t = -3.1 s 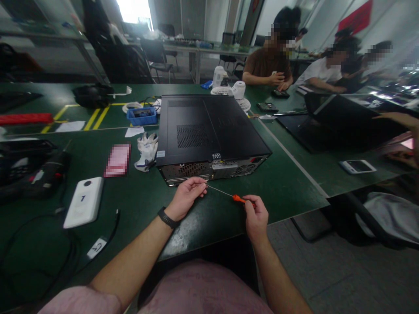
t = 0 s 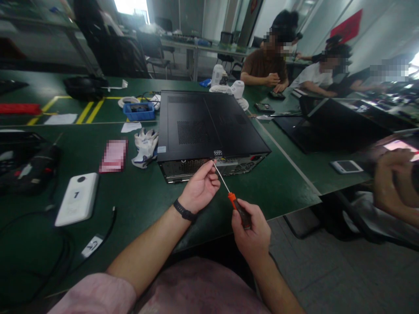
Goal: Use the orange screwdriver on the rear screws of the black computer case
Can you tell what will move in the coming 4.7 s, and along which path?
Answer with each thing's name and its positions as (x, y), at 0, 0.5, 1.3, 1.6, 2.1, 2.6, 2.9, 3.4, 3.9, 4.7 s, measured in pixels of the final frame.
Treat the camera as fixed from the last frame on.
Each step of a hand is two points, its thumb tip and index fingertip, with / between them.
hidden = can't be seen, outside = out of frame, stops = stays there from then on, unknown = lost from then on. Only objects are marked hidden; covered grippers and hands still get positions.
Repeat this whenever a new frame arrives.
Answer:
left hand: (217, 159)/(215, 162) (216, 159)/(214, 162) (216, 159)/(213, 161) (215, 159)/(213, 161) (216, 159)/(213, 161) (215, 159)/(214, 161) (216, 159)/(213, 160) (216, 161)/(215, 163) (219, 173)/(216, 173) (203, 161)/(203, 141)

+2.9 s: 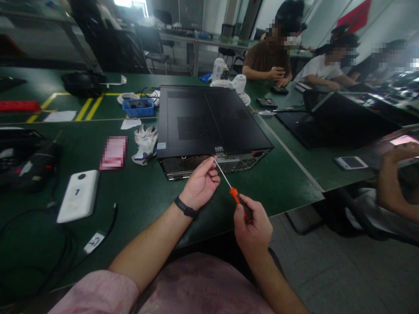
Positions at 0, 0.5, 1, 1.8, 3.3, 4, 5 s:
left hand: (217, 155)/(215, 157) (217, 158)/(216, 160) (220, 169)/(217, 170) (204, 157)/(204, 137) stops

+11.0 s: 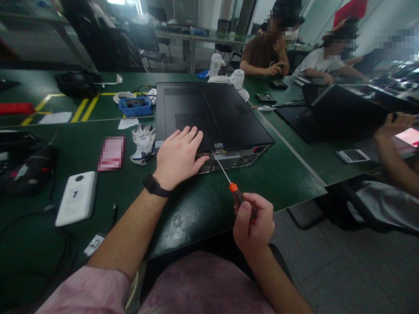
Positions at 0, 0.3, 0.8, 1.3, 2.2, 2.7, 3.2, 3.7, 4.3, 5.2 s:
right hand: (241, 203)/(245, 195) (238, 204)/(245, 198) (237, 202)/(245, 196) (240, 204)/(246, 198) (246, 201)/(245, 194) (247, 197)/(247, 190) (244, 195)/(244, 190) (239, 199)/(245, 192) stops

